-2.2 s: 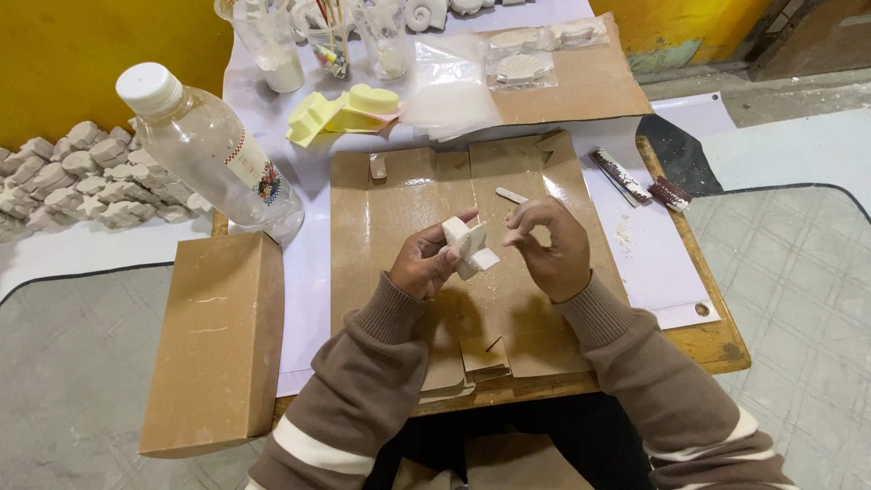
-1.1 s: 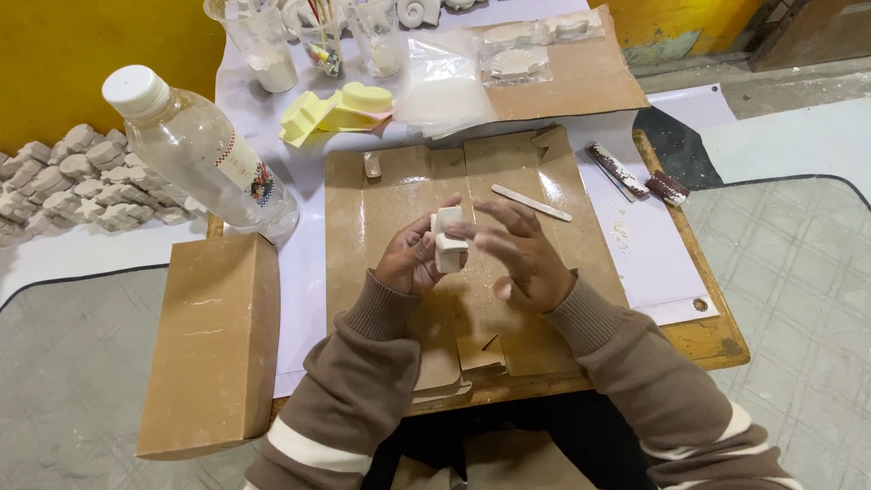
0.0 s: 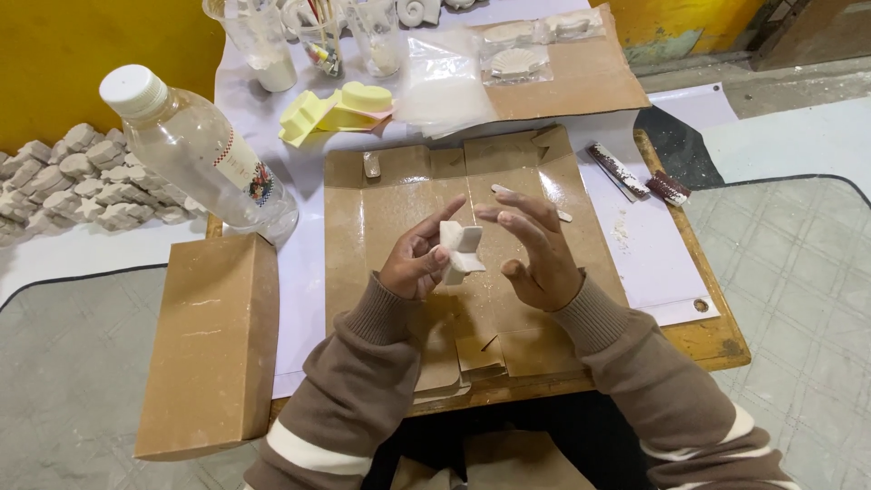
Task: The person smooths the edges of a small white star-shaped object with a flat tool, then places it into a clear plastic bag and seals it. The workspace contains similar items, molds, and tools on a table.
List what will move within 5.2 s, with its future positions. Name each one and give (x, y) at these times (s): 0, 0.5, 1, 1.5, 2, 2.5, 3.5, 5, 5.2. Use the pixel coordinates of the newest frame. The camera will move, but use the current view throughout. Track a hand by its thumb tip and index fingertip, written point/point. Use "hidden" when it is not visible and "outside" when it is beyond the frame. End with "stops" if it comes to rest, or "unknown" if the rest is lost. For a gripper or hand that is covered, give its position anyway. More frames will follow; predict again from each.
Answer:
white plaster star: (459, 252) (451, 245) (447, 239) (444, 237) (449, 230) (455, 236) (465, 242) (418, 204) (419, 201)
left hand: (443, 249)/(456, 202) (432, 238)/(455, 202) (429, 230)/(456, 205) (423, 230)/(448, 204) (449, 241)/(428, 186) (458, 250)/(446, 219) (476, 259)/(460, 223) (424, 212)/(402, 192) (426, 208)/(401, 187)
right hand: (505, 274)/(493, 212) (499, 306)/(464, 247) (496, 292)/(475, 212) (487, 307)/(466, 238) (512, 248)/(509, 183) (519, 273)/(485, 204) (496, 227)/(497, 170) (499, 191)/(492, 183) (488, 142)/(481, 132)

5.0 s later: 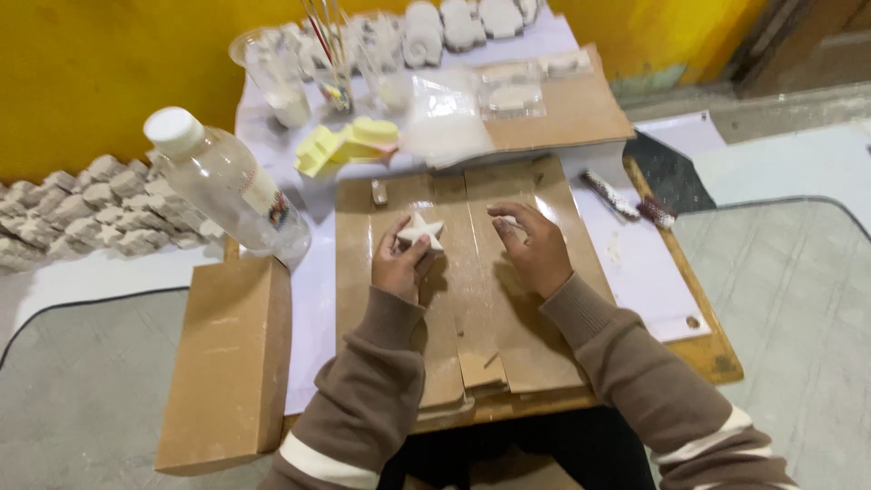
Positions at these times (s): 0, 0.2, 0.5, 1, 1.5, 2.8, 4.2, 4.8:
white plaster star: (422, 231) (422, 229) (424, 239) (437, 245) hidden (530, 211) (499, 234) (493, 254)
clear plastic bag: hidden hidden (433, 122) (442, 115) (442, 304) (456, 311) (467, 320) (472, 324)
left hand: (427, 238)/(406, 220) (429, 235)/(406, 215) (418, 243)/(410, 222) (422, 244)/(430, 231) (413, 242)/(432, 246) (441, 266)/(433, 271) (456, 272)/(457, 241) (468, 275)/(464, 241)
right hand: (497, 219)/(491, 211) (486, 174)/(479, 164) (455, 147)/(458, 153) (467, 92)/(468, 92) (466, 321)/(470, 330) (549, 202)/(535, 184) (508, 238)/(517, 224) (503, 255)/(508, 241)

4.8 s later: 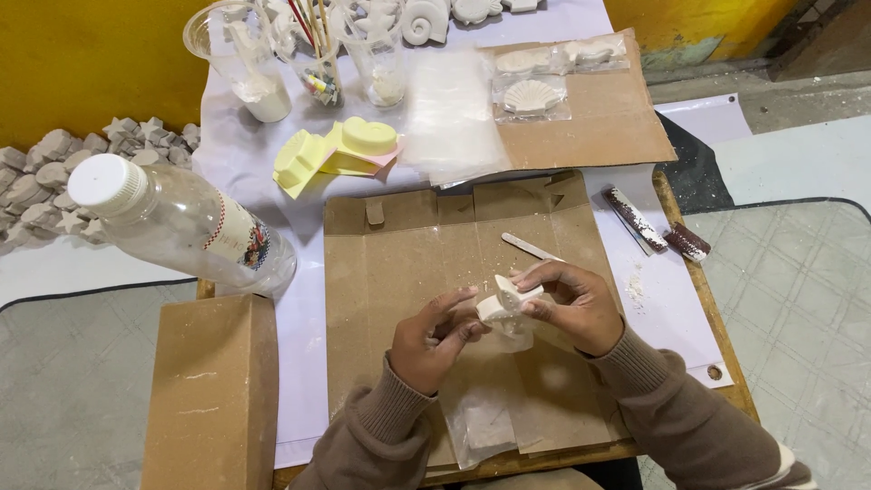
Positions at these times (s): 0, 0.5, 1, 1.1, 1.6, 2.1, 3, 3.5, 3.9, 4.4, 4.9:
white plaster star: (508, 302) (498, 303) (494, 304) (493, 306) (494, 325) (495, 315) (468, 293) (491, 306) (492, 288) (484, 312) (470, 290)
clear plastic bag: (483, 388) (486, 397) (485, 400) (486, 400) (492, 403) (481, 404) (490, 392) (520, 395) (503, 385) (482, 380) (492, 378)
left hand: (478, 323)/(475, 289) (474, 315)/(478, 301) (469, 309)/(468, 309) (471, 306)/(471, 306) (476, 311)/(470, 312) (489, 327)/(464, 276) (469, 298)/(457, 279) (483, 307)/(476, 292) (461, 283)/(458, 286) (449, 289)/(451, 292) (466, 289)/(456, 273)
right hand: (519, 305)/(525, 288) (510, 304)/(508, 286) (505, 309)/(505, 290) (505, 311)/(505, 292) (504, 328)/(502, 309) (501, 315)/(499, 299) (506, 289)/(500, 281) (509, 286)/(484, 271) (499, 287)/(495, 253) (495, 295)/(489, 281) (506, 273)/(490, 269)

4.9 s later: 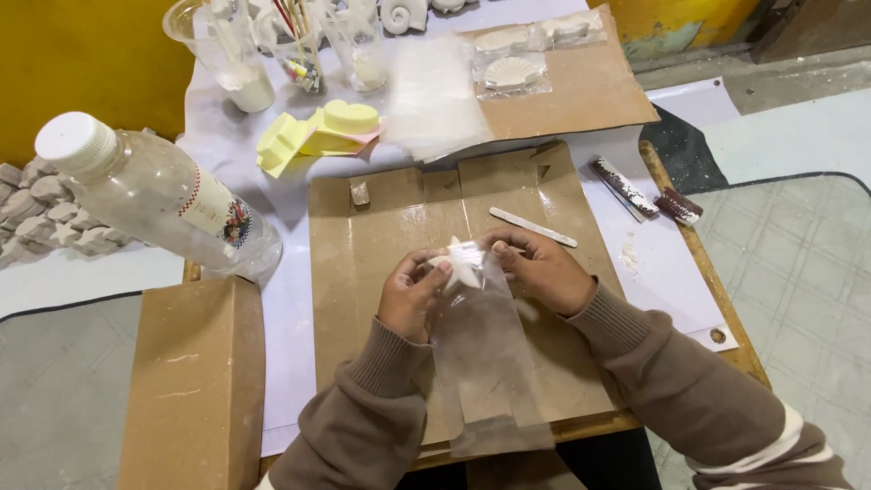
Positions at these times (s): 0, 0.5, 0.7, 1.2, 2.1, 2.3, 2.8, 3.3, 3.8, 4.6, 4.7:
white plaster star: (460, 265) (468, 272) (468, 274) (467, 291) (464, 284) (469, 293) (465, 313) (471, 274) (475, 314) (482, 331) (487, 323)
clear plastic bag: (487, 354) (491, 351) (495, 353) (489, 371) (484, 357) (502, 352) (503, 366) (475, 343) (472, 365) (493, 357) (502, 345)
left hand: (455, 263)/(445, 251) (455, 260)/(452, 258) (455, 261)/(452, 263) (460, 269)/(454, 278) (449, 261)/(442, 250) (456, 269)/(455, 261) (462, 270)/(462, 274) (475, 283)/(451, 259) (460, 268)/(463, 266) (484, 302)/(459, 261) (485, 309)/(464, 267)
right hand: (495, 245)/(480, 243) (492, 245)/(491, 249) (503, 241)/(495, 241) (477, 283)/(463, 254) (487, 262)/(483, 260) (480, 260)/(480, 261) (469, 292)/(464, 267) (479, 259)/(470, 246) (472, 274)/(467, 290) (485, 266)/(480, 267) (492, 252)/(487, 252)

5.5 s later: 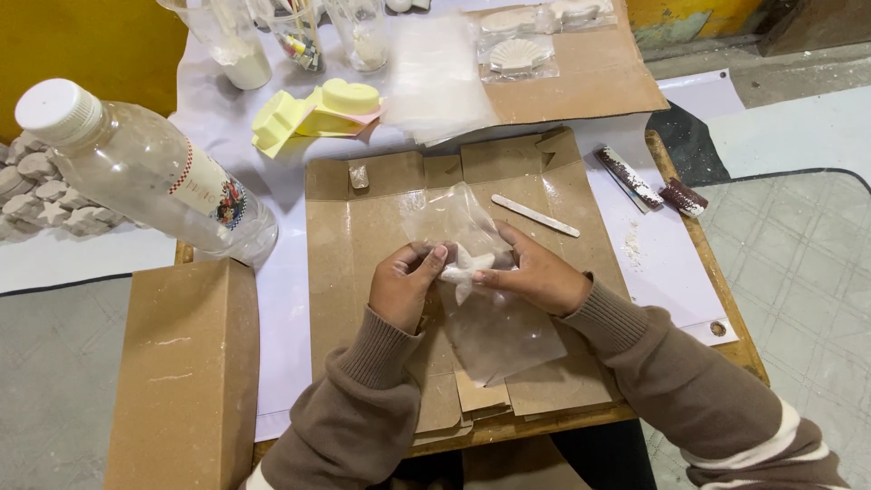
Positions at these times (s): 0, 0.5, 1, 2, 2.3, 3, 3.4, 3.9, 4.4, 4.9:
white plaster star: (465, 271) (464, 293) (480, 259) (478, 289) (493, 299) (464, 289) (468, 290) (490, 295) (479, 290) (466, 296)
clear plastic bag: (480, 284) (472, 308) (489, 273) (488, 297) (498, 301) (468, 281) (469, 286) (492, 282) (483, 272) (471, 267)
left hand: (447, 247)/(450, 245) (449, 248)/(444, 217) (474, 272)/(461, 242) (475, 276)/(463, 256) (491, 290)/(485, 271) (457, 252)/(453, 260) (464, 255)/(457, 237) (483, 277)/(480, 269) (464, 261)/(460, 264) (453, 256)/(450, 268)
right hand: (470, 282)/(471, 225) (460, 301)/(454, 274) (483, 242)/(471, 235) (472, 263)/(470, 259) (489, 240)/(481, 252) (467, 280)/(456, 256) (473, 275)/(466, 260) (496, 242)/(493, 255) (485, 248)/(467, 242) (476, 277)/(467, 242)

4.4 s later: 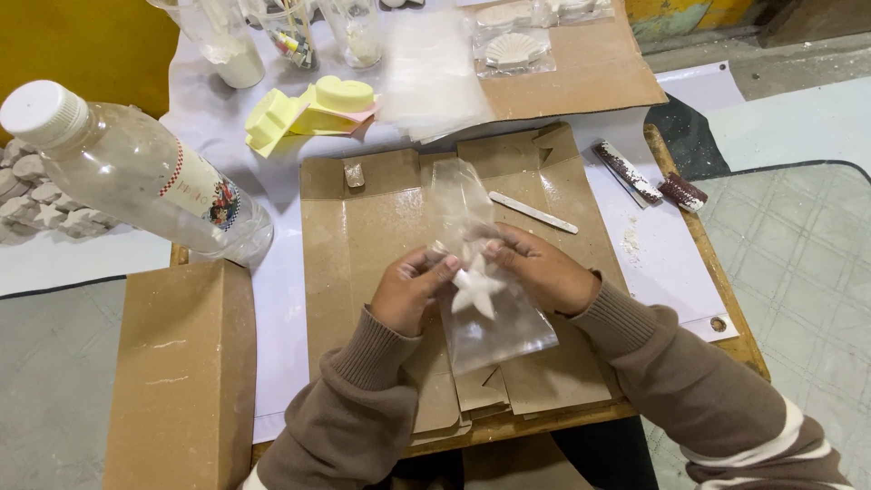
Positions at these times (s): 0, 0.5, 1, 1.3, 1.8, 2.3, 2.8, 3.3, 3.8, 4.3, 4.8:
white plaster star: (476, 287) (464, 293) (462, 303) (471, 256) (446, 247) (449, 253) (465, 278) (475, 289) (468, 275) (467, 275) (480, 240)
clear plastic bag: (480, 269) (469, 265) (464, 261) (491, 222) (446, 210) (444, 216) (470, 239) (474, 248) (477, 233) (457, 233) (500, 189)
left hand: (461, 259)/(457, 261) (450, 254)/(447, 266) (450, 251)/(446, 246) (475, 276)/(454, 243) (446, 251)/(431, 226) (423, 241)/(427, 242) (443, 244)/(454, 250) (455, 261)/(449, 261) (452, 259)/(450, 263) (447, 255)/(440, 251) (447, 251)/(439, 251)
right hand: (482, 245)/(464, 239) (474, 275)/(464, 239) (462, 289)/(456, 241) (488, 251)/(496, 210) (473, 283)/(481, 208) (481, 280)/(483, 220) (472, 268)/(466, 235) (475, 268)/(463, 244) (475, 254)/(468, 232) (472, 279)/(481, 216) (483, 261)/(495, 200)

